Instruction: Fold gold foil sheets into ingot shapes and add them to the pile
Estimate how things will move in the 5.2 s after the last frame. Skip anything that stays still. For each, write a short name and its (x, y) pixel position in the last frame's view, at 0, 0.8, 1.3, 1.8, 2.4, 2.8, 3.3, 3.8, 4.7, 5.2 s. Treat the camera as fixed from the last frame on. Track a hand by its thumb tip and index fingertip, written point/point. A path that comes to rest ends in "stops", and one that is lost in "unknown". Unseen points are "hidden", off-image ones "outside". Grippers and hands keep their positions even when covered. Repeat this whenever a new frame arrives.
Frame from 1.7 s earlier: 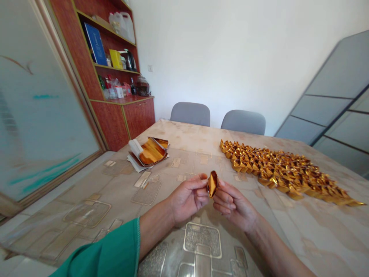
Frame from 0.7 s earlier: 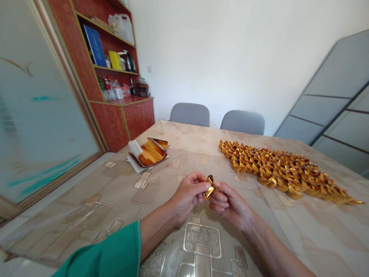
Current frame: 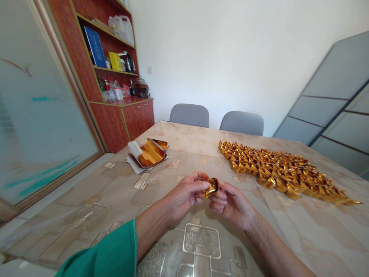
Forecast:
right hand: (220, 182)/(221, 190) (212, 191)/(209, 185) (215, 182)/(214, 188) (212, 184)/(210, 189) (214, 183)/(210, 185) (215, 181)/(211, 183) (216, 183)/(211, 185) (216, 182)/(212, 185) (214, 182)/(213, 186) (218, 181)/(216, 186)

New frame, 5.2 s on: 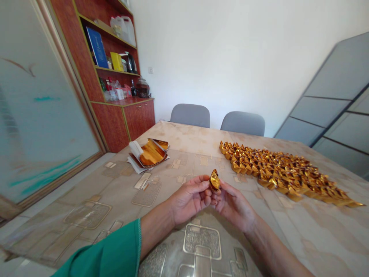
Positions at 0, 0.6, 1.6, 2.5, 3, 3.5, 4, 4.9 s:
right hand: (219, 182)/(216, 187) (217, 183)/(215, 188) (220, 178)/(213, 178) (213, 186)/(213, 182) (215, 185)/(213, 185) (215, 187)/(210, 187) (215, 188)/(211, 187) (214, 189)/(212, 185)

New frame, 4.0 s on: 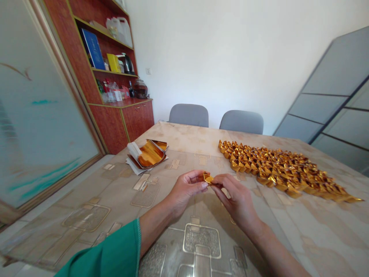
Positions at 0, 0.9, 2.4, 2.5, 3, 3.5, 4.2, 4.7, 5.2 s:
folded gold foil ingot: (209, 179) (211, 182) (212, 181) (212, 180) (208, 182) (213, 185) (217, 189) (215, 188) (214, 185)
left hand: (211, 186)/(209, 176) (211, 188)/(211, 177) (210, 183)/(209, 171) (208, 179)/(207, 171) (205, 175)/(209, 169) (208, 180)/(211, 171) (215, 193)/(216, 176) (212, 189)/(212, 180) (212, 182)/(214, 175)
right hand: (213, 187)/(209, 186) (212, 189)/(211, 185) (213, 187)/(212, 181) (214, 187)/(212, 180) (216, 181)/(214, 185) (220, 182)/(223, 193) (221, 184)/(222, 198) (219, 185)/(215, 196) (219, 183)/(220, 193)

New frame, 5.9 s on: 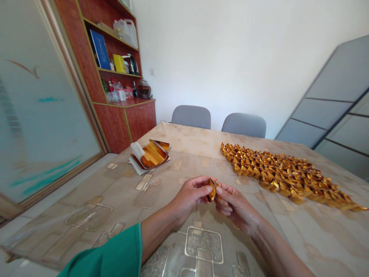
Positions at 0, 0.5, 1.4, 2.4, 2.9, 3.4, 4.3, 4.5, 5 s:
folded gold foil ingot: (212, 190) (215, 188) (211, 181) (260, 183) (259, 181) (260, 182) stops
left hand: (217, 188)/(218, 183) (214, 185)/(215, 178) (210, 183)/(207, 175) (213, 192)/(213, 185) (213, 191)/(214, 186) (202, 182)/(206, 181) (155, 163)/(155, 167) (155, 162)/(155, 166) (155, 159)/(154, 163)
right hand: (217, 188)/(216, 194) (220, 185)/(219, 193) (218, 185)/(214, 177) (259, 184)/(257, 184) (258, 183)/(261, 182) (252, 181)/(255, 184) (199, 201)/(196, 206) stops

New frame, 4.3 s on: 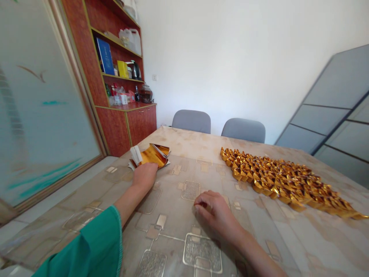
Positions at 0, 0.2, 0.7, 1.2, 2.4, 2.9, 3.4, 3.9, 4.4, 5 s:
gold foil sheet with white back: (151, 156) (152, 155) (150, 154) (186, 166) (202, 196) (206, 216) (207, 208) (207, 203) stops
left hand: (155, 167)/(155, 171) (155, 165)/(155, 170) (155, 162)/(154, 167) (179, 174)/(181, 176) (191, 190)/(196, 187) (189, 221)/(196, 221) (192, 212)/(195, 203) (206, 258)/(214, 216) (207, 259)/(215, 215) (202, 259)/(215, 217)
right hand: (199, 207)/(196, 212) (199, 206)/(196, 211) (201, 205)/(197, 211) (208, 184)/(204, 179) (216, 201)/(210, 200) (221, 243)/(211, 231) (218, 208)/(218, 217) (216, 204)/(218, 211) (218, 203)/(218, 210) (216, 209)/(211, 206)

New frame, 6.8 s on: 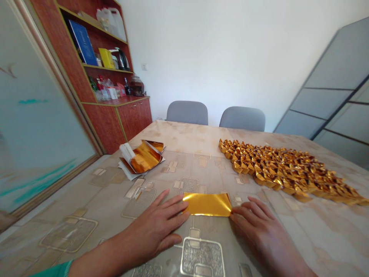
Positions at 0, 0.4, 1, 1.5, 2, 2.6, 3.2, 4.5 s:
gold foil sheet with white back: (207, 205) (204, 201) (206, 202) (200, 209) (201, 210) (199, 209) stops
left hand: (180, 237)/(194, 218) (192, 214)/(188, 216) (189, 209)/(187, 214) (188, 221)/(189, 222) (187, 214)/(186, 219) (187, 212)/(183, 215) (188, 211)/(183, 213) (193, 230)/(199, 225)
right hand: (233, 225)/(226, 223) (200, 218)/(200, 222) (236, 218)/(234, 224) (200, 225)/(196, 224) (200, 224)/(203, 231) (200, 218)/(205, 230) (201, 215)/(205, 225) (201, 215)/(199, 214)

